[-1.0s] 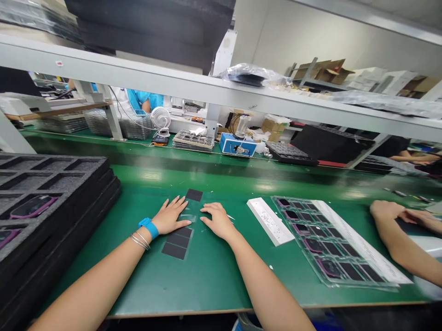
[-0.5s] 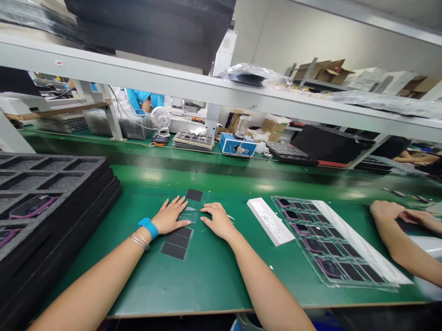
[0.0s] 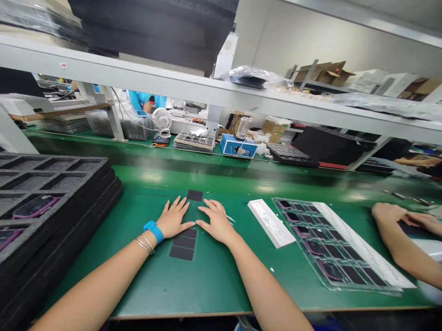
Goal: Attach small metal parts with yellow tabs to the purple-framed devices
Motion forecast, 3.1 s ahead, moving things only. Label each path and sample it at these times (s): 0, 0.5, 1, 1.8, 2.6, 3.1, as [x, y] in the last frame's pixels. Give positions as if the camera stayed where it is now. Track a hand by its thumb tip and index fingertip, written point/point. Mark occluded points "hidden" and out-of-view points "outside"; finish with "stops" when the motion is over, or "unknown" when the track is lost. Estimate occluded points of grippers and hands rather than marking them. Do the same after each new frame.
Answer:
right hand: [197, 221]/[198, 209] [194, 232]/[196, 212] stops

